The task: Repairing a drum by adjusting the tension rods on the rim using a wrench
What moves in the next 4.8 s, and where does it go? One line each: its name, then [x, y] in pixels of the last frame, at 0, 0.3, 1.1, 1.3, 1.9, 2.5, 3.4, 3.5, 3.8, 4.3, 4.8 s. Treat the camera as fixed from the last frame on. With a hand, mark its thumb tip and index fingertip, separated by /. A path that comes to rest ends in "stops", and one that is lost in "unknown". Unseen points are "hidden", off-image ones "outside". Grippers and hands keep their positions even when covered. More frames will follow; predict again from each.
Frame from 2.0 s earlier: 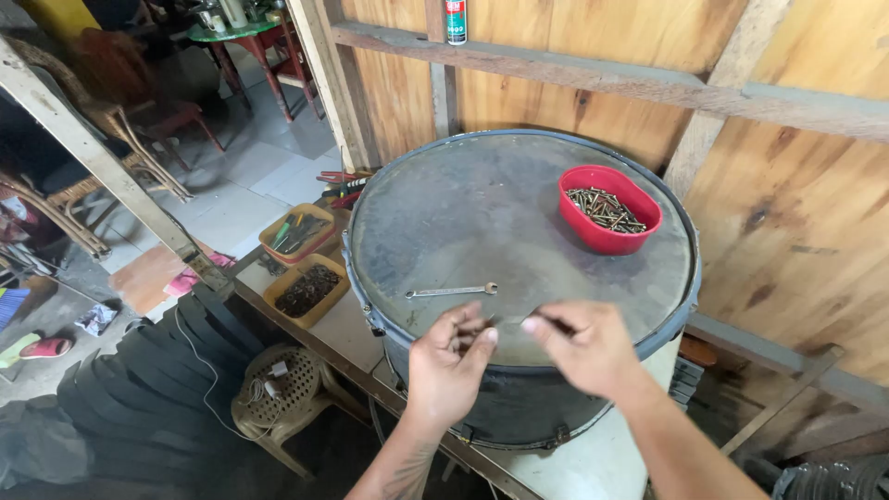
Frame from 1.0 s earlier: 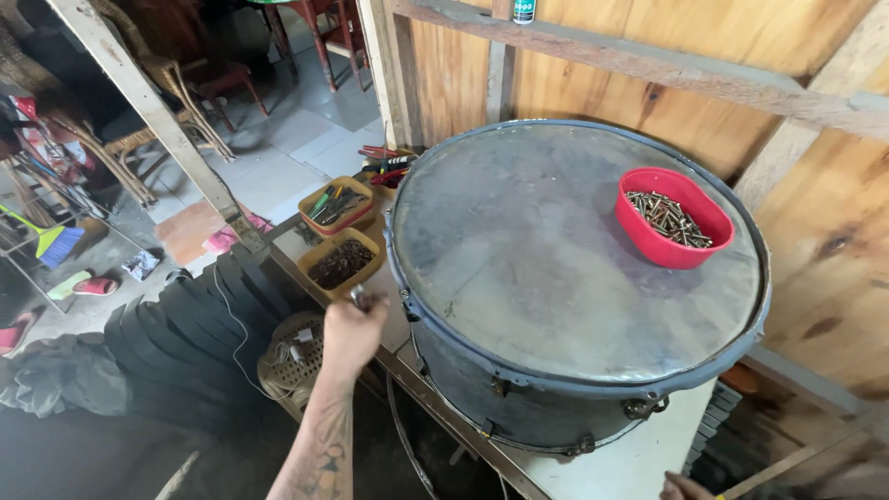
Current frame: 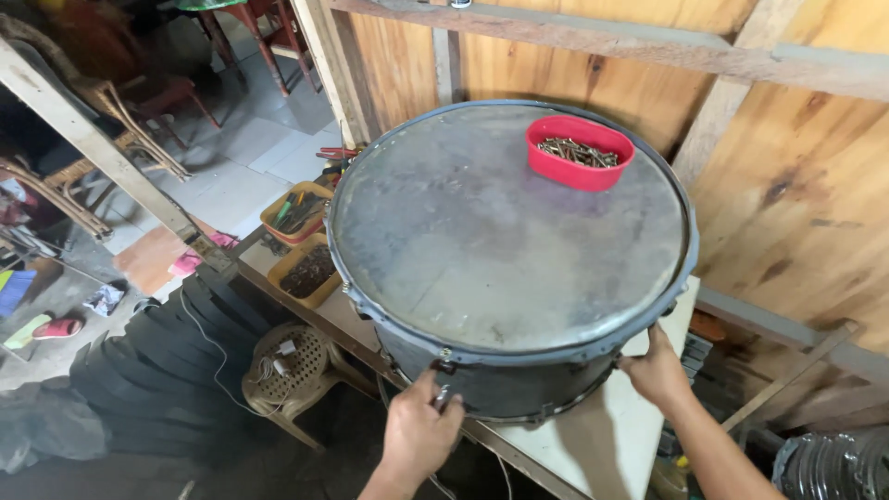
silver combination wrench: [440, 399] [504, 427] [474, 402] [474, 383] [484, 393] [579, 385] [466, 367] [466, 367] [460, 373] [556, 386] [475, 384]
metal tension rod: [446, 357] [508, 357] [507, 359] [507, 359] [506, 360] [507, 360] [495, 359] stops
left hand: [455, 397]/[447, 368] [519, 429]/[489, 363] [475, 415]/[471, 398] [483, 385]/[480, 371] [479, 391]/[487, 388] [575, 372]/[593, 387] [465, 379]/[463, 352] [465, 376]/[464, 351] [477, 376]/[468, 365] [547, 366]/[554, 380] [473, 385]/[473, 383]
right hand: [620, 358]/[640, 311] [650, 329]/[653, 305] [533, 377]/[519, 391] [535, 357]/[506, 376] [552, 332]/[517, 377] [567, 332]/[522, 385] [551, 332]/[508, 375] [551, 332]/[508, 376] [552, 334]/[508, 375] [548, 334]/[554, 379] [551, 335]/[507, 376]

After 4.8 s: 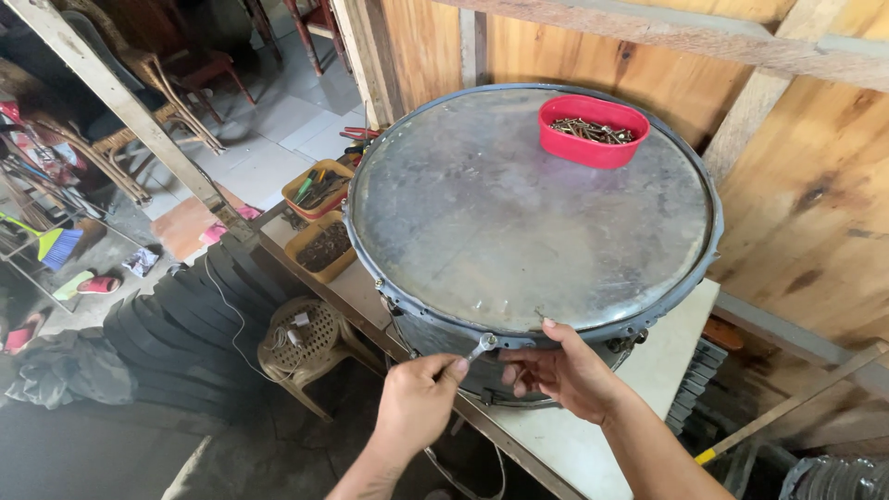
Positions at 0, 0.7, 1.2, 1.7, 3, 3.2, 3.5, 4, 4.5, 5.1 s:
silver combination wrench: [465, 362] [543, 375] [469, 361] [455, 346] [461, 360] [459, 347] [458, 344] [550, 397] [460, 347] [524, 392]
left hand: [462, 364]/[464, 362] [531, 356]/[549, 370] [467, 368]/[469, 362] [456, 343]/[457, 347] [473, 356]/[472, 357] [469, 341]/[469, 347] [474, 342]/[456, 355] [557, 391]/[554, 406] [466, 349]/[467, 347] [510, 360]/[524, 364]
right hand: [546, 322]/[500, 359] [542, 322]/[513, 372] [546, 322]/[497, 360] stops

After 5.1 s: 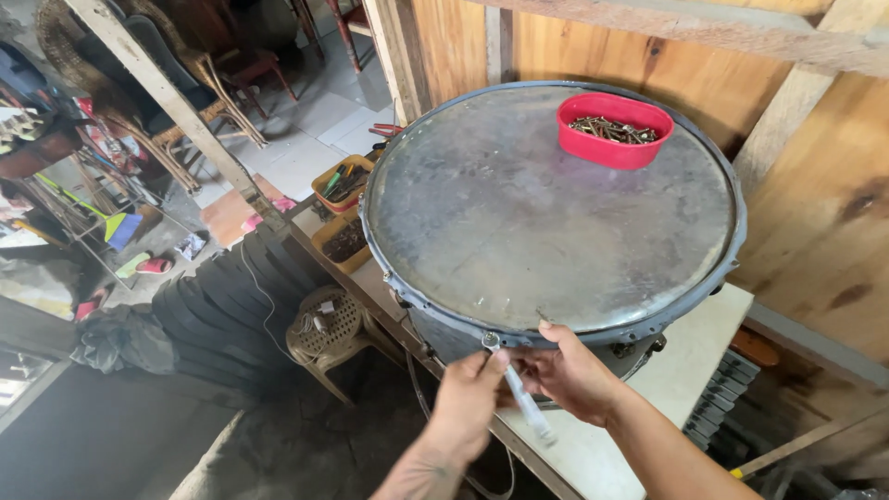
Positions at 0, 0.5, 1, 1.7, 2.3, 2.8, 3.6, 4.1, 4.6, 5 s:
silver combination wrench: [520, 390] [473, 374] [464, 270] [469, 280] stops
left hand: [505, 357]/[520, 363] [488, 371]/[491, 366] [489, 271]/[491, 262] [491, 346]/[483, 344] [488, 346]/[485, 348] [490, 347]/[485, 345] [490, 345]/[482, 341] [491, 347]/[485, 350] [490, 348]/[483, 348] [458, 296]/[470, 274]
right hand: [541, 325]/[496, 360] [544, 323]/[491, 358] [540, 324]/[496, 356] [539, 325]/[494, 364] [538, 323]/[505, 370] [539, 325]/[501, 368] [539, 322]/[496, 363] [541, 323]/[499, 366] [539, 323]/[494, 362] [511, 344]/[499, 357]

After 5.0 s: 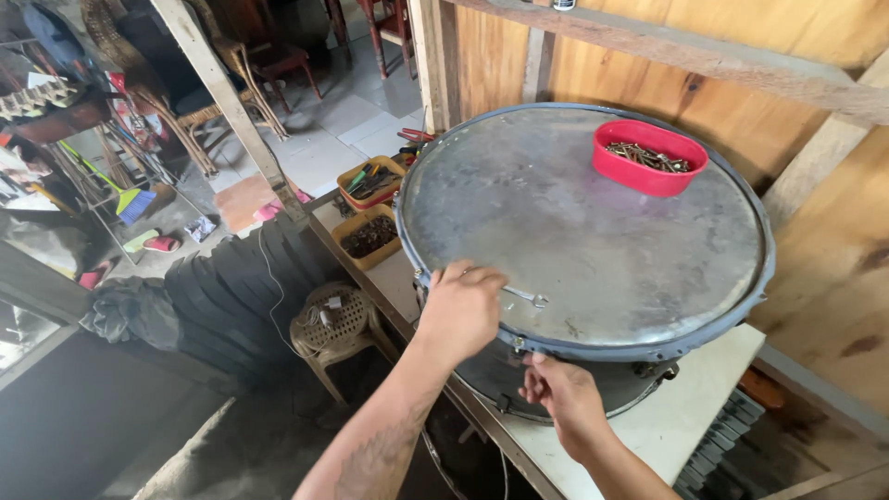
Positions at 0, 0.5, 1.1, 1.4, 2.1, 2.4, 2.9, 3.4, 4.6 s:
silver combination wrench: [503, 287] [502, 304] [479, 336] [479, 350] [531, 387] [477, 357] [487, 362] [537, 388] [531, 401]
left hand: [489, 302]/[502, 283] [490, 306]/[503, 303] [479, 339]/[484, 330] [477, 354]/[479, 341] [539, 399]/[540, 393] [475, 364]/[477, 341] [490, 366]/[488, 385] [545, 403]/[555, 395] [533, 372]/[533, 383]
right hand: [536, 356]/[522, 367] [567, 329]/[525, 364] [566, 333]/[528, 360] stops

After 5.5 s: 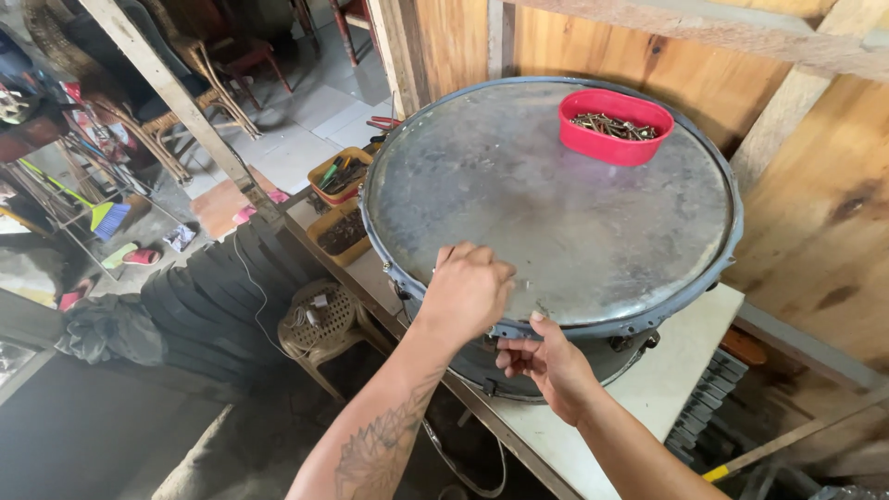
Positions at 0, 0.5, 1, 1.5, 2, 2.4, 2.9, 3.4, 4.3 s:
silver combination wrench: [476, 278] [486, 285] [486, 285] [486, 285] [486, 285] [486, 285] [511, 272] [458, 327] [464, 344]
left hand: [509, 283]/[506, 283] [495, 340]/[482, 333] [489, 337]/[485, 340] [492, 338]/[476, 331] [489, 339]/[486, 345] [482, 337]/[472, 331] [505, 278]/[517, 269] [456, 332]/[460, 317] [466, 355]/[459, 361]
right hand: [537, 315]/[497, 346] [506, 375]/[504, 377] [518, 357]/[526, 383] [512, 316]/[501, 354] [532, 308]/[506, 350] stops

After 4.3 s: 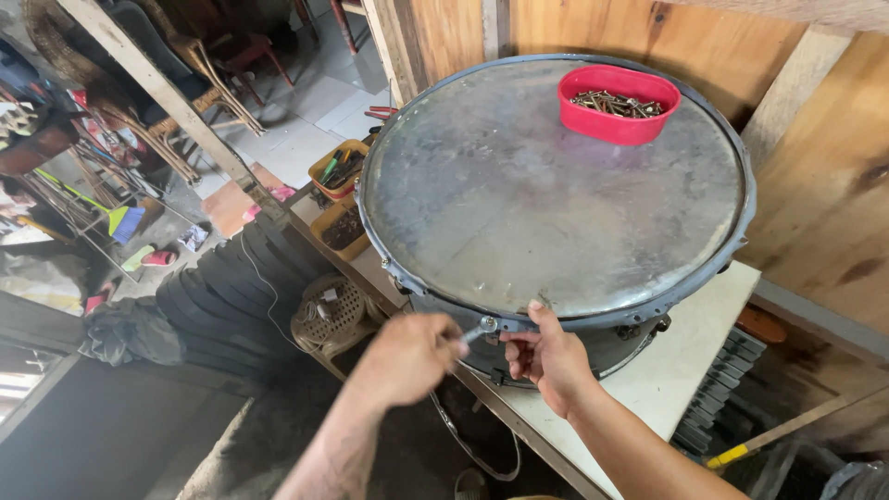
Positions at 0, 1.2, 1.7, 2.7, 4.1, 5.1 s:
silver combination wrench: [461, 339] [458, 317] [475, 352] [454, 328] [455, 319] [492, 326]
left hand: [463, 349]/[457, 356] [455, 321]/[464, 307] [490, 357]/[480, 347] [464, 330]/[462, 321] [466, 318]/[465, 320] [487, 337]/[480, 331]

